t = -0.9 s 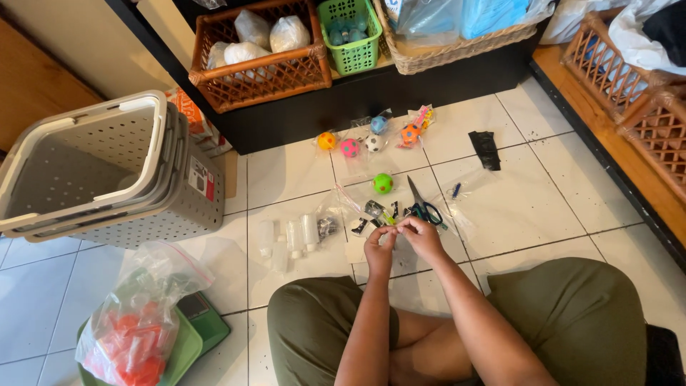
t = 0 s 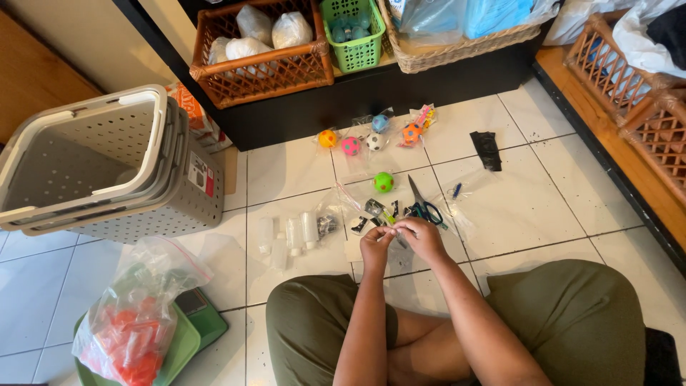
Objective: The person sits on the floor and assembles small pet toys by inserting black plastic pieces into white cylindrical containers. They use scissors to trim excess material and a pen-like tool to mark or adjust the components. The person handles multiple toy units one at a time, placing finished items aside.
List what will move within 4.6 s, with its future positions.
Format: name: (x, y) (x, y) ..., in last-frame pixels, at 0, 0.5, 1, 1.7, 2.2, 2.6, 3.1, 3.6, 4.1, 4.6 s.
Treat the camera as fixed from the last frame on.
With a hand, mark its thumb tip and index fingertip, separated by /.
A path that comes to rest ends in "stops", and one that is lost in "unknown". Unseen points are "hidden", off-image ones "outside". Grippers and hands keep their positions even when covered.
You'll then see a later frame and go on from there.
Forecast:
small blue pen-like tool: (401, 241) (398, 251) (398, 256) (400, 238) (401, 238) (403, 239) (409, 233) (448, 232) hidden hidden
small clear plastic wrapper: (397, 236) (395, 242) (400, 245) (401, 249) (402, 250) (403, 251) (400, 250) (381, 241) hidden hidden
left hand: (395, 231)/(393, 231) (395, 233)/(395, 234) (403, 237)/(402, 233) (400, 239)/(398, 234) (400, 242)/(397, 235) (403, 243)/(400, 238) (403, 246)/(401, 239) (379, 238)/(376, 231) (388, 240)/(376, 222) (397, 229)/(383, 216)
right hand: (398, 230)/(396, 225) (400, 232)/(400, 228) (406, 228)/(409, 227) (413, 235)/(405, 234) (411, 238)/(404, 235) (406, 239)/(405, 236) (427, 214)/(426, 214) (466, 211)/(466, 211) (456, 224)/(470, 220) (449, 210)/(450, 217)

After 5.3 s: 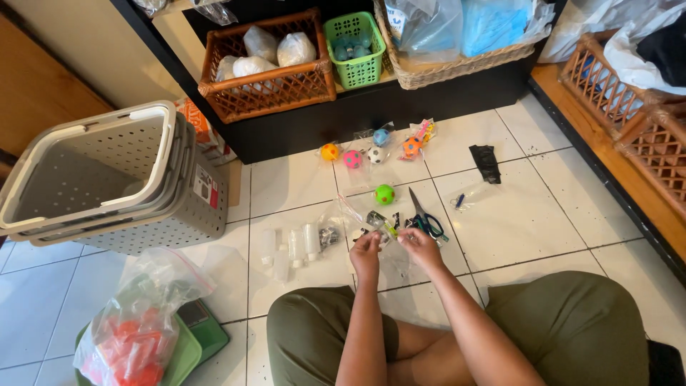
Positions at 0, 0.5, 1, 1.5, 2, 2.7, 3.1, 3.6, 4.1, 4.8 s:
small blue pen-like tool: hidden hidden hidden hidden hidden hidden (426, 237) (421, 243) (410, 245) (405, 245)
long clear plastic sleeve: (393, 252) (400, 258) (401, 264) (401, 267) (402, 273) (406, 258) (411, 263) (415, 272) (414, 276) (411, 269)
left hand: (377, 236)/(378, 235) (396, 245)/(394, 247) (396, 247)/(397, 246) (398, 249)/(397, 250) (399, 246)/(398, 246) (396, 241)/(399, 239) (407, 256)/(411, 253) (415, 258)/(415, 257) (413, 256)/(405, 252) (408, 250)/(403, 248)
right hand: (398, 240)/(400, 238) (401, 238)/(401, 242) (400, 240)/(399, 241) (399, 241)/(401, 244) (404, 238)/(405, 239) (413, 231)/(410, 230) (432, 223)/(428, 216) (429, 226)/(422, 222) (409, 233)/(404, 235) (408, 239)/(407, 235)

